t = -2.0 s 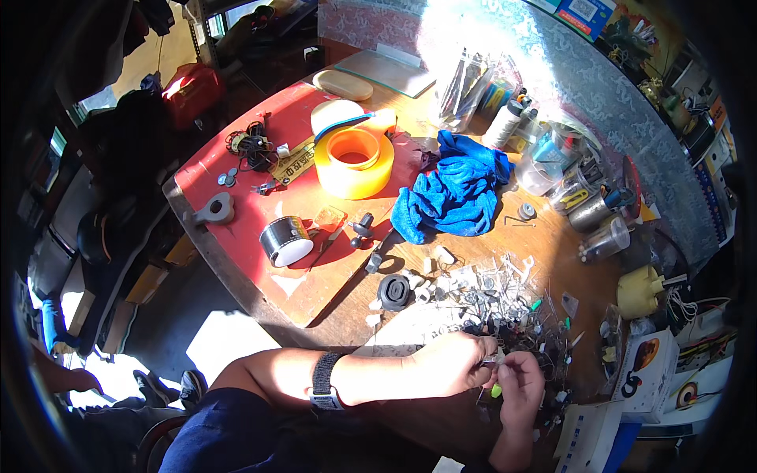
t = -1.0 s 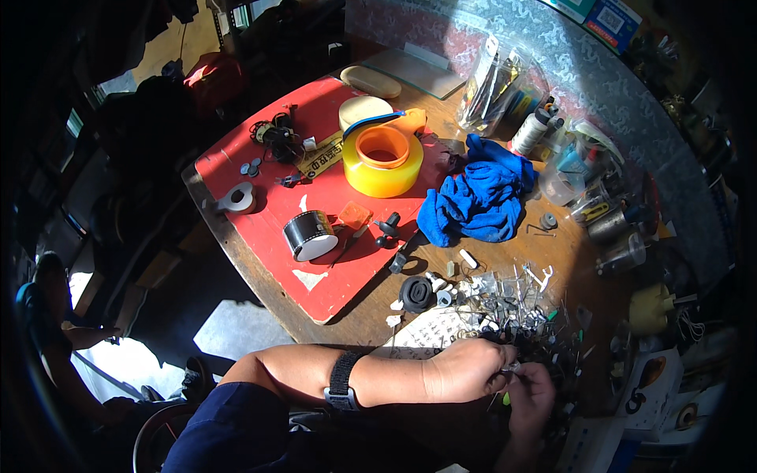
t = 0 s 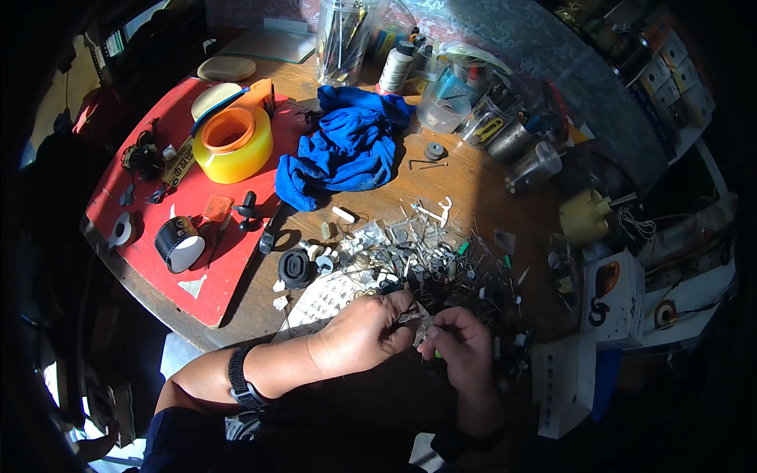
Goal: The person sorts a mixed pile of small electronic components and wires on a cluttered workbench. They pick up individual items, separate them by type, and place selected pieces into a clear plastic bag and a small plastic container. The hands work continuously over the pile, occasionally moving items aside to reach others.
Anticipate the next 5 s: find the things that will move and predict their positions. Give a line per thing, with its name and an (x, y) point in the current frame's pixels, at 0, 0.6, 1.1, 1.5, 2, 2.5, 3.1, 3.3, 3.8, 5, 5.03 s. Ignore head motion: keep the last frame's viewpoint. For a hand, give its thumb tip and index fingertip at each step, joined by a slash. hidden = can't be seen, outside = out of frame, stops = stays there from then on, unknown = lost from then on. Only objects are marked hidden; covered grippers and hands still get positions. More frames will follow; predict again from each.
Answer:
small clear plastic bag: (422, 326) (418, 325) (421, 335) (426, 305) (426, 306) (448, 302) (446, 307) (443, 309) (440, 291) hidden hidden
large clear zip bag: hidden hidden hidden hidden hidden hidden (52, 303) (52, 303) (52, 303) (458, 274) (463, 278)
bunch of metal needles: (406, 317) (401, 314) (397, 318) (392, 305) (386, 289) hidden hidden hidden (320, 246) hidden hidden
left hand: (407, 330)/(406, 321) (404, 326)/(402, 317) (407, 329)/(409, 321) (408, 298)/(405, 299) (408, 297)/(410, 298) (424, 300)/(420, 313) (429, 308)/(422, 306) (429, 324)/(421, 316) (351, 259)/(353, 262) (432, 340)/(433, 324) (435, 343)/(438, 323)
right hand: (431, 329)/(431, 324) (428, 329)/(436, 325) (431, 344)/(428, 340) (451, 325)/(454, 292) (454, 316)/(458, 294) (470, 314)/(477, 299) (460, 305)/(459, 284) (442, 315)/(444, 297) (468, 299)/(470, 287) (450, 345)/(453, 299) (458, 333)/(454, 297)

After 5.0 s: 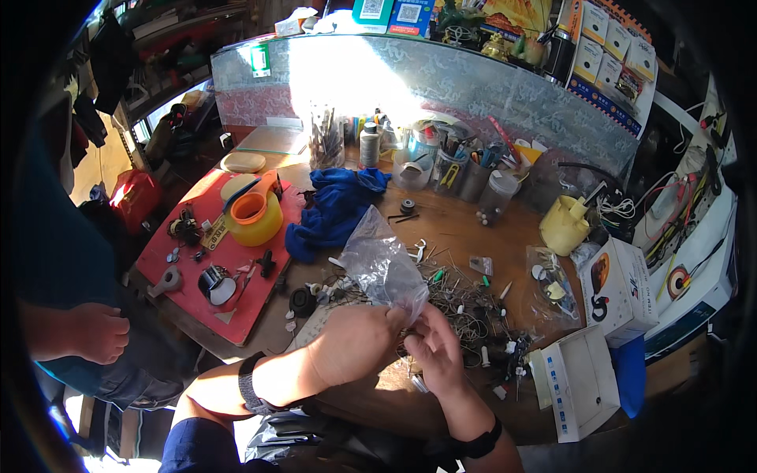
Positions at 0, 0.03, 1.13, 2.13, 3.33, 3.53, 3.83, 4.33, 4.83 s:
large clear zip bag: (383, 266) (389, 268) (365, 333) (407, 269) (428, 271) (422, 278) (399, 365) (337, 317) (306, 288)
bunch of metal needles: hidden hidden (341, 290) hidden hidden hidden hidden (356, 341) (309, 287)
left hand: (401, 339)/(397, 323) (405, 342)/(403, 323) (364, 307)/(359, 308) (423, 332)/(418, 317) (393, 312)/(390, 296) (387, 302)/(391, 289) (398, 294)/(399, 299) (364, 353)/(384, 347) (310, 331)/(331, 306)
right hand: (411, 337)/(412, 303) (420, 328)/(415, 303) (430, 320)/(428, 309) (435, 322)/(441, 310) (442, 333)/(453, 324) (446, 333)/(455, 324) (423, 353)/(428, 344) (400, 327)/(403, 322) (339, 301)/(335, 300)

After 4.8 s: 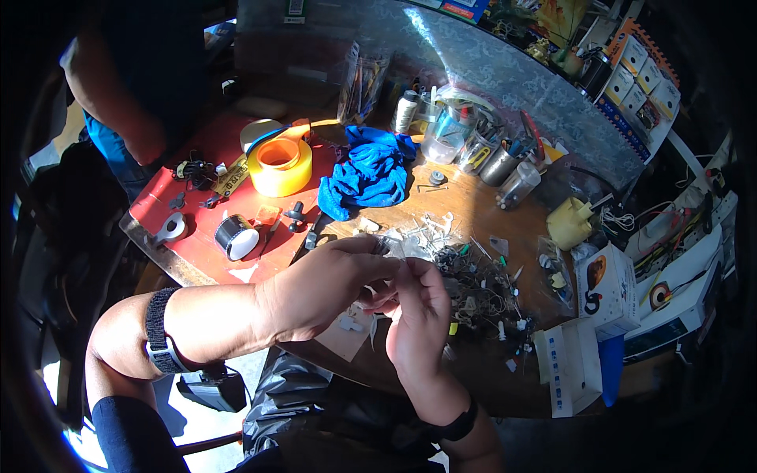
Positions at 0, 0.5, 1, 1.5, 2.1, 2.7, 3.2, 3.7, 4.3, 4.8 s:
large clear zip bag: (405, 248) (380, 228) (355, 208) (330, 187) (310, 216) (277, 216) (266, 242) (268, 246) (301, 264) (309, 260)
left hand: (380, 295)/(401, 270) (432, 224)/(410, 259) (433, 226)/(422, 205) (308, 173)/(312, 174) (275, 190)/(288, 196) (240, 192)/(255, 194) (239, 218)/(253, 221) (246, 223)/(255, 229) (297, 255)/(292, 253) (393, 334)/(397, 324)
right hand: (407, 265)/(398, 263) (415, 244)/(410, 245) (445, 215)/(436, 215) (364, 288)/(363, 270) (362, 349)/(363, 339) (447, 276)/(449, 271) (330, 315)/(347, 311) (385, 312)/(387, 305) (434, 322)/(435, 322) (419, 326)/(427, 323)

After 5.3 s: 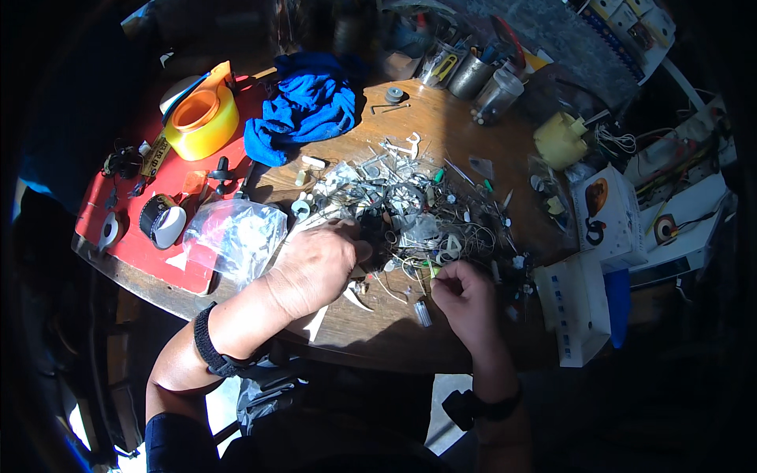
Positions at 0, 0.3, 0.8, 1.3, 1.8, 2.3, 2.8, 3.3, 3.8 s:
bunch of metal needles: hidden hidden hidden (362, 246) (379, 305) (282, 282) (266, 249) (277, 251) (282, 254)
thin metal needle: hidden hidden (455, 292) (464, 295) (382, 305) hidden hidden hidden hidden
left hand: (354, 262)/(364, 255) (354, 263)/(363, 256) (339, 278)/(339, 255) (356, 260)/(373, 241) (375, 320)/(385, 321) (270, 262)/(282, 271) (257, 256)/(270, 261) (268, 257)/(283, 265) (273, 260)/(289, 266)
right hand: (431, 281)/(437, 280) (420, 284)/(430, 281) (452, 303)/(457, 298) (474, 305)/(471, 298) (386, 327)/(387, 301) (354, 283)/(355, 278) (364, 286)/(370, 280) (386, 299)/(383, 294) (374, 284)/(365, 261)

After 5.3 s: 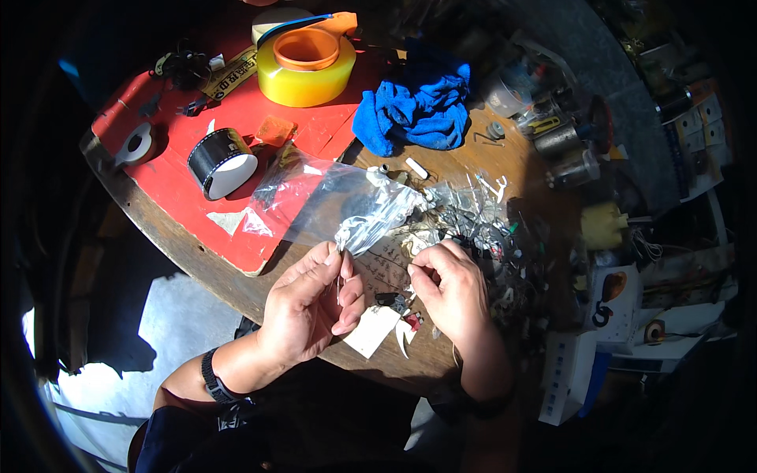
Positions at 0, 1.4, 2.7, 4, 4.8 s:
bunch of metal needles: (341, 254) (366, 267) (372, 270) (352, 253) (477, 243)
left hand: (330, 252)/(344, 272) (365, 272)/(379, 289) (371, 281)/(389, 294) (347, 252)/(364, 272) (476, 226)/(484, 244)
right hand: (420, 273)/(426, 269) (388, 271)/(386, 267) (402, 287)/(398, 283) (488, 337)/(489, 328) (473, 338)/(477, 335)

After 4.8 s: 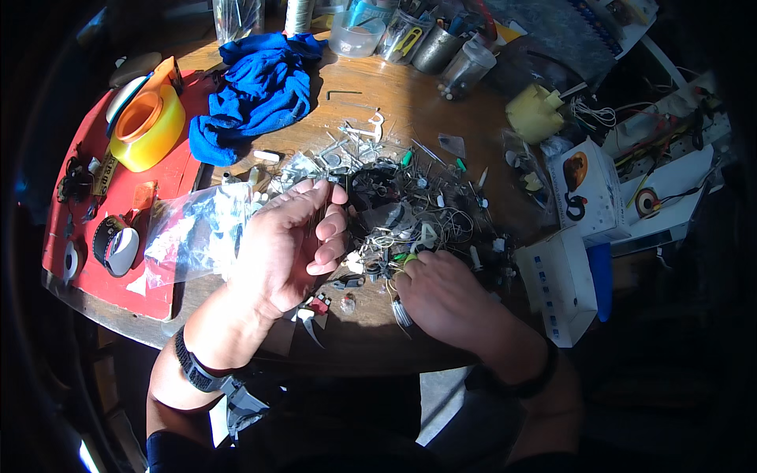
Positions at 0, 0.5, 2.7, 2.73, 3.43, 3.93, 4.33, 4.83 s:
bunch of metal needles: (328, 201) (346, 234) (322, 193) (322, 193) (320, 198) (313, 193) (348, 226) (365, 230)
left hand: (317, 184)/(336, 198) (347, 200)/(367, 226) (314, 169)/(330, 208) (314, 169)/(329, 207) (314, 169)/(328, 206) (307, 161)/(325, 200) (349, 196)/(366, 231) (392, 256)/(389, 251)
right hand: (413, 294)/(417, 289) (414, 268)/(417, 262) (377, 266)/(370, 257) (380, 272)/(373, 265) (387, 272)/(384, 262) (387, 272)/(388, 265) (391, 251)/(392, 245) (397, 239)/(395, 232)

